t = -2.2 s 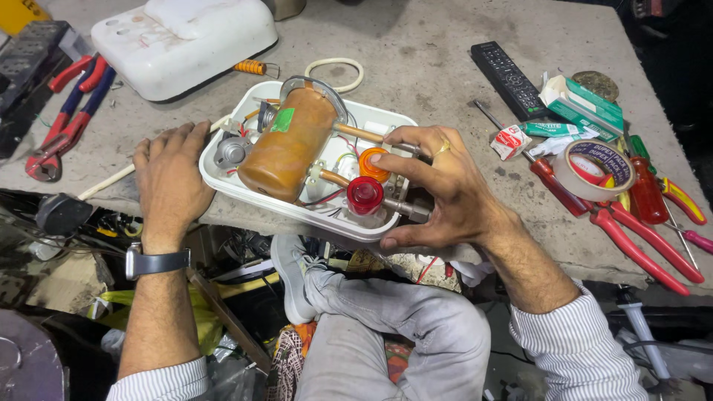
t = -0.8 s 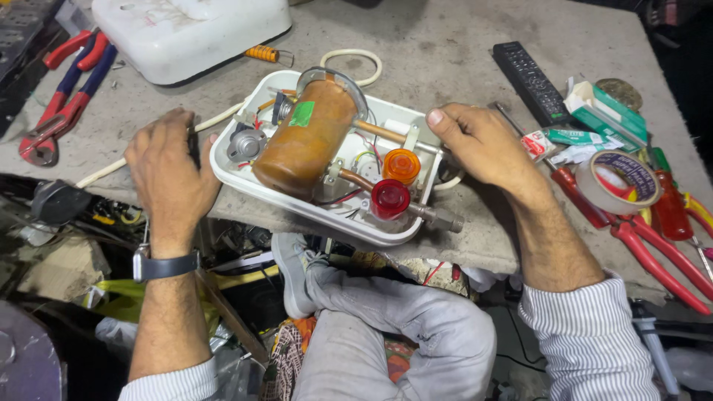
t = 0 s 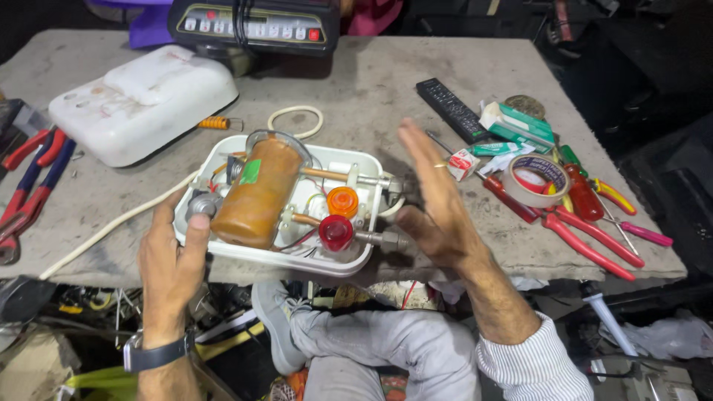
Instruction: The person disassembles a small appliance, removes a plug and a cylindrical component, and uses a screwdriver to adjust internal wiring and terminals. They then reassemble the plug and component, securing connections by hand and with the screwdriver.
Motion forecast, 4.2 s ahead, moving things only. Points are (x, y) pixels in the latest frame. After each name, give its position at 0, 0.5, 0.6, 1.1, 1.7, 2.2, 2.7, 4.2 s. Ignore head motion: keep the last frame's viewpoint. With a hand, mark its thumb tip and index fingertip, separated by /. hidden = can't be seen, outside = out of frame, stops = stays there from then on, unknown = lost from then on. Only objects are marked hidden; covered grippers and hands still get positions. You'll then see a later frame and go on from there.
left hand: (206, 217)/(181, 187) (238, 272)/(175, 192) (241, 273)/(176, 192) (244, 273)/(176, 192) (246, 272)/(174, 192) (248, 271)/(177, 192) (246, 270)/(177, 191) (242, 271)/(175, 195)
right hand: (405, 216)/(398, 140) (390, 176)/(390, 168) (383, 187)/(388, 174) (408, 203)/(378, 155) (382, 188)/(390, 173) (382, 186)/(391, 172) (382, 185)/(390, 170) (376, 271)/(358, 182)

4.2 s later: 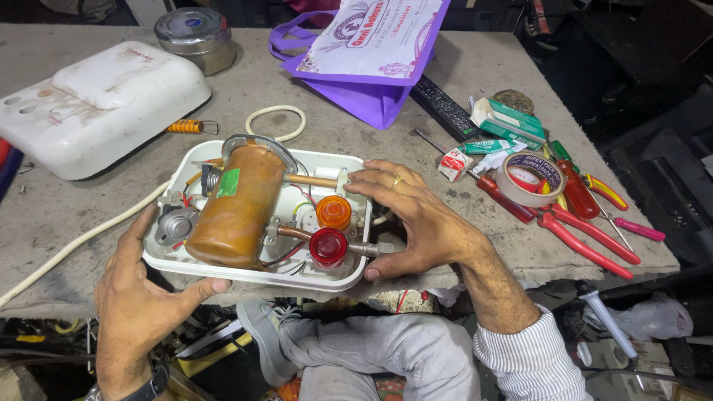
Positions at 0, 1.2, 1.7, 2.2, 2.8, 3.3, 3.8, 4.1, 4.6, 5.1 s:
open white water heater with copper tank: (260, 214) (297, 207) (295, 216) (322, 197) (330, 189) (332, 190) (318, 197) stops
left hand: (226, 287)/(147, 208) (145, 241)/(118, 225) (212, 262)/(195, 236) (316, 289)/(281, 258) (392, 245)/(370, 232) (374, 249)/(365, 243) (350, 261)/(338, 233) (350, 265)/(341, 239) (350, 263)/(341, 239) (350, 272)/(341, 246)
right hand: (372, 281)/(349, 187) (386, 215)/(404, 187) (366, 211)/(372, 175) (398, 119)/(360, 138) (426, 145)/(384, 154) (428, 186)/(410, 179) (387, 243)/(384, 236) (385, 241)/(382, 235) (362, 250)/(386, 239) (363, 257)/(385, 236)

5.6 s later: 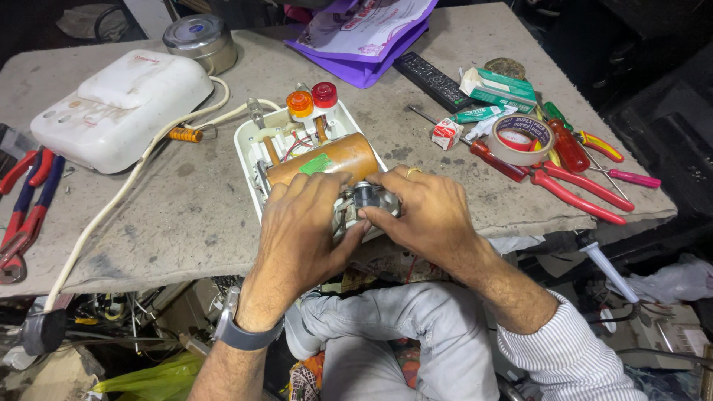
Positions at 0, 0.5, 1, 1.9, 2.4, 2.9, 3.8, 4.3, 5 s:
left hand: (360, 227)/(345, 180) (359, 224)/(351, 186) (359, 220)/(345, 192) (362, 181)/(348, 180) (359, 182)/(347, 179) stops
right hand: (366, 214)/(372, 174) (370, 215)/(368, 184) (369, 215)/(368, 181) (355, 217)/(361, 217) (358, 210)/(367, 221) (354, 214)/(367, 220) (356, 215)/(364, 219) (355, 215)/(364, 219) (354, 211)/(370, 214)

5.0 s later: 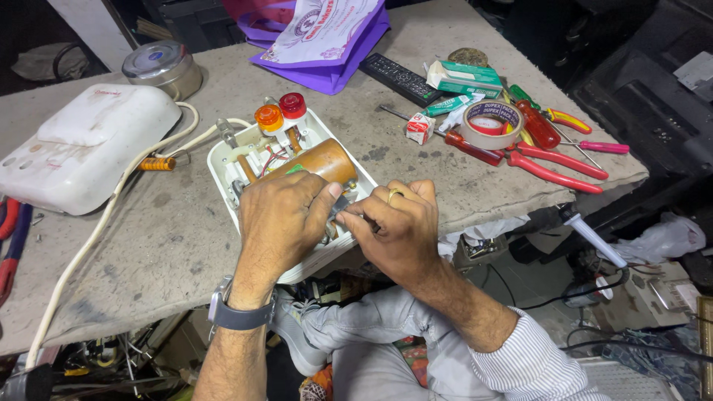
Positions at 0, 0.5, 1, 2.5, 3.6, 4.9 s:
long red-handled screwdriver: (452, 139) (452, 139) (454, 138) (424, 278) (422, 259) (490, 203)
right hand: (339, 217)/(355, 217) (346, 228)/(357, 219) (462, 160)/(487, 147) (381, 262)/(406, 241) (374, 238)/(393, 225) (464, 202)/(479, 189)

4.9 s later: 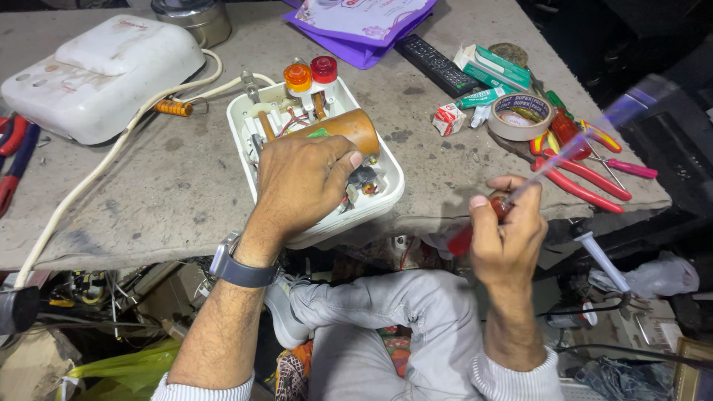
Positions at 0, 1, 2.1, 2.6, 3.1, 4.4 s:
long red-handled screwdriver: (507, 204) (469, 181) stops
left hand: (356, 159)/(345, 163) (354, 155)/(341, 166) (368, 170)/(351, 154) (357, 158)/(348, 156) stops
right hand: (481, 199)/(497, 188) (364, 190)/(371, 193) (362, 181)/(372, 152) (377, 187)/(372, 151) (378, 191)/(372, 152) (373, 184)/(370, 150)

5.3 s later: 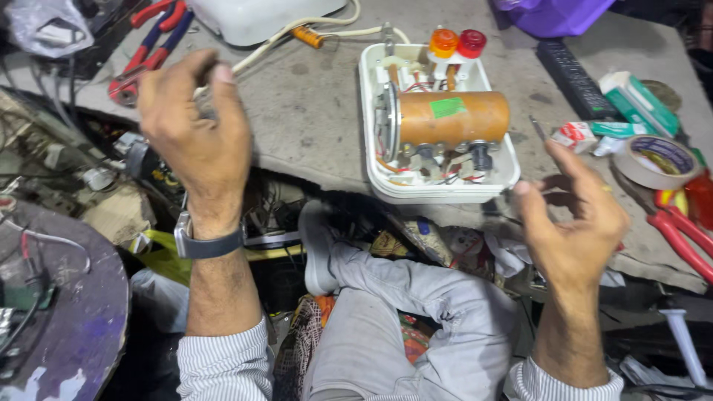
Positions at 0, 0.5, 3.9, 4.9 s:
black plug with cream cord: (145, 159) (166, 134) (261, 119) (261, 119)
thin test lead wires: hidden hidden (286, 316) (250, 275)
left hand: (222, 82)/(212, 64) (205, 134)/(195, 116) unknown
right hand: (521, 183)/(548, 147) (519, 214)/(534, 199) (283, 280)/(280, 286) (278, 281)/(274, 263)

